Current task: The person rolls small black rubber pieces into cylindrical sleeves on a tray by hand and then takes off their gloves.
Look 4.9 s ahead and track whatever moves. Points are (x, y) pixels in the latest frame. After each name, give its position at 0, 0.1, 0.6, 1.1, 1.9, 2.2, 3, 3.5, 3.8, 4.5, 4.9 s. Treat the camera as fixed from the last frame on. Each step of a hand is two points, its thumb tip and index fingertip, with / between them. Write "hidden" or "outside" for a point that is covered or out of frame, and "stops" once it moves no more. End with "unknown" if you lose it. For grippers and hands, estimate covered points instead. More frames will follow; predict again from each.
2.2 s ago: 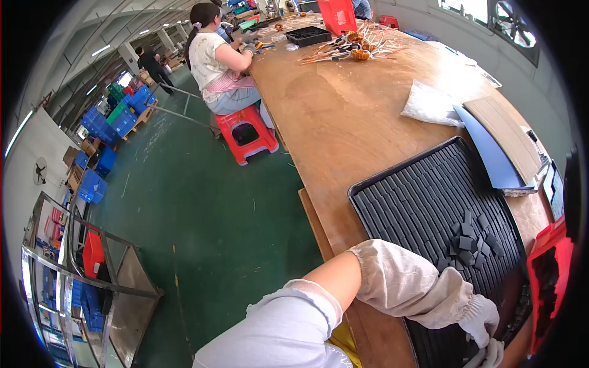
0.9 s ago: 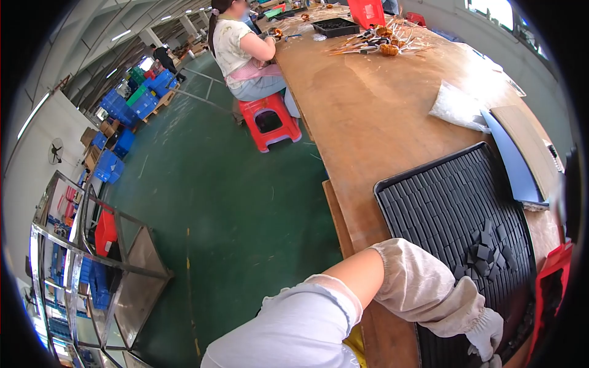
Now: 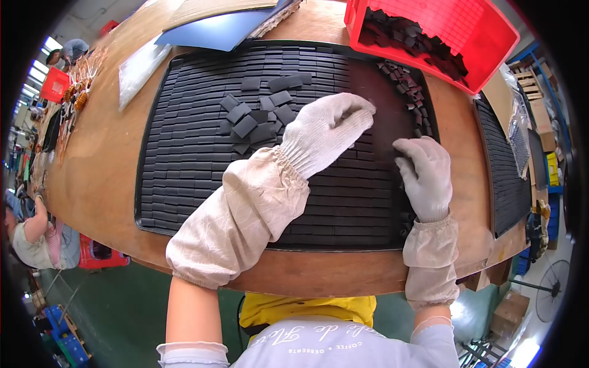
left hand: (368, 117)/(368, 113) (368, 118)/(368, 113) (374, 196)/(395, 175) (323, 103)/(308, 73) (316, 120)/(279, 70) (292, 108)/(272, 93) (304, 115)/(282, 95) (302, 120)/(276, 90) (303, 116)/(292, 96) (351, 102)/(353, 95) (386, 166)/(398, 156)
right hand: (405, 160)/(403, 143) (401, 164)/(392, 151) (407, 192)/(405, 175) (418, 174)/(414, 162) (404, 176)/(397, 163) (403, 176)/(395, 163) (403, 174)/(396, 164) (402, 174)/(394, 163) (401, 175)/(394, 164) (419, 163)/(409, 152) (416, 166)/(409, 152)

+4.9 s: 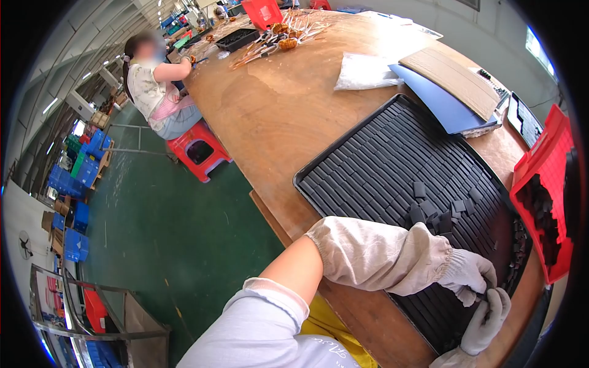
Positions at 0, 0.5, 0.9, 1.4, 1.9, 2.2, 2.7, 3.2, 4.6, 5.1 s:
left hand: (482, 289)/(489, 289) (492, 278)/(488, 285) (496, 273)/(493, 279) (476, 302)/(484, 285) (476, 300)/(481, 290) (480, 304)/(481, 298) (482, 299)/(481, 295) (480, 286)/(484, 280) (473, 290)/(490, 292) (479, 297)/(482, 304)
right hand: (490, 305)/(495, 292) (491, 310)/(497, 295) (490, 307)/(498, 295) (490, 303)/(498, 292) (501, 305)/(500, 294) (487, 303)/(494, 292) (481, 305)/(491, 299) (492, 306)/(500, 299) (496, 306)/(501, 297) (503, 303)/(508, 295)

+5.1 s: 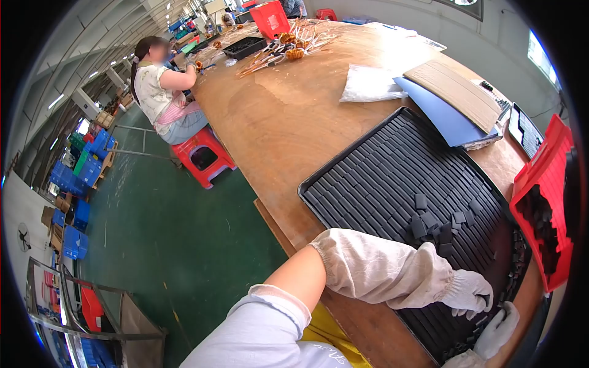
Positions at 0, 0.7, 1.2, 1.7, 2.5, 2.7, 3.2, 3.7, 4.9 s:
small black rubber sleeve: hidden hidden hidden hidden (484, 303) (493, 292) hidden hidden hidden
left hand: (478, 306)/(480, 313) (475, 313)/(470, 307) unknown
right hand: (502, 312)/(506, 304) (486, 312)/(488, 305) unknown

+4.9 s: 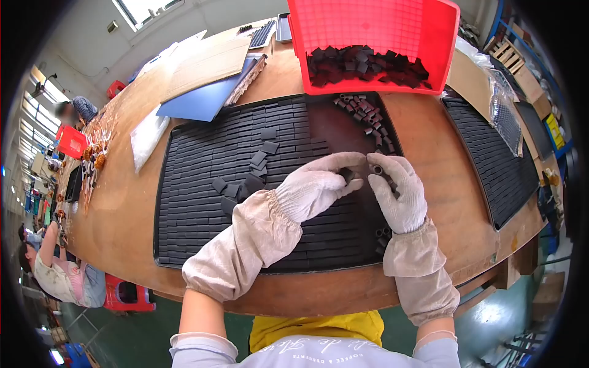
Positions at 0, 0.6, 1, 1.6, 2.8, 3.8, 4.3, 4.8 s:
left hand: (343, 176)/(361, 157) (345, 171)/(350, 164) (358, 184)/(365, 175) (352, 178)/(356, 170) (351, 176)/(357, 170) (338, 163)/(343, 156) (316, 132)/(317, 123) (245, 165)/(241, 139)
right hand: (376, 179)/(374, 157) (370, 184)/(372, 161) (371, 185)/(366, 172) (372, 180)/(375, 162) (375, 179)/(383, 164) (380, 174)/(379, 166) (397, 161)/(396, 155) (376, 194)/(381, 181)

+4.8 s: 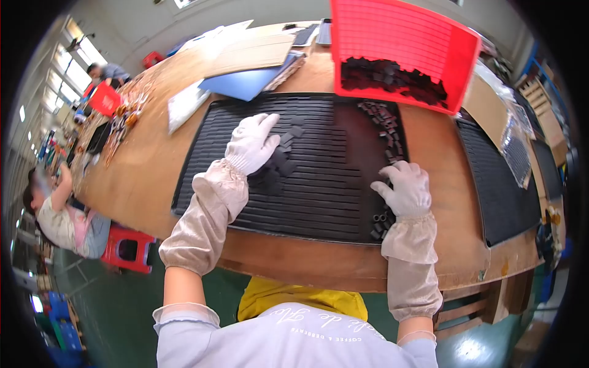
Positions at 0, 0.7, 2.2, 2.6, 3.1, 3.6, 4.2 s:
handful of flat black rubber pieces: hidden hidden (334, 168) (324, 170) (330, 176) (332, 163) (322, 180)
left hand: (275, 140)/(276, 118) (263, 174)/(261, 155) (327, 150)/(340, 152) (324, 151)/(332, 155) (330, 158)/(341, 155) (329, 162)/(338, 150) (329, 153)/(339, 159)
right hand: (379, 185)/(385, 174) (376, 193)/(384, 182) (353, 175)/(347, 162) (359, 175)/(354, 165) (340, 186)/(332, 177) (358, 175)/(353, 164) (361, 172)/(356, 162)

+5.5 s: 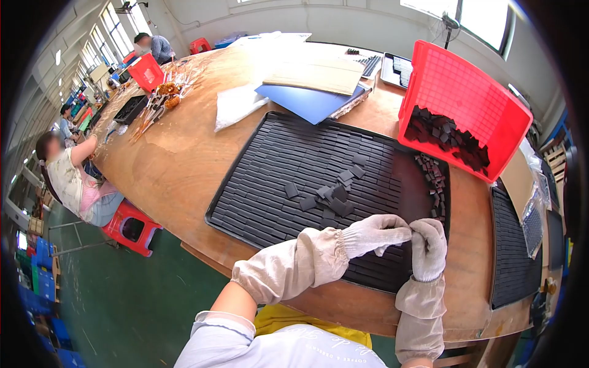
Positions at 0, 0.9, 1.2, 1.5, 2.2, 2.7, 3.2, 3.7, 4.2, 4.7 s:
left hand: (408, 234)/(408, 235) (405, 231)/(404, 231) (406, 224)/(405, 231) (408, 232)/(405, 233) (406, 227)/(406, 230) (406, 229)/(407, 229) (400, 213)/(405, 218) (400, 215)/(400, 219) (406, 227)/(406, 227) (405, 231)/(405, 228)
right hand: (415, 233)/(415, 226) (410, 235)/(413, 228) (412, 235)/(414, 228) (413, 234)/(414, 227) (413, 234)/(416, 223) (410, 236)/(413, 226) (411, 236)/(413, 223) (413, 235)/(415, 224) (421, 234)/(428, 221) (418, 233)/(421, 225)

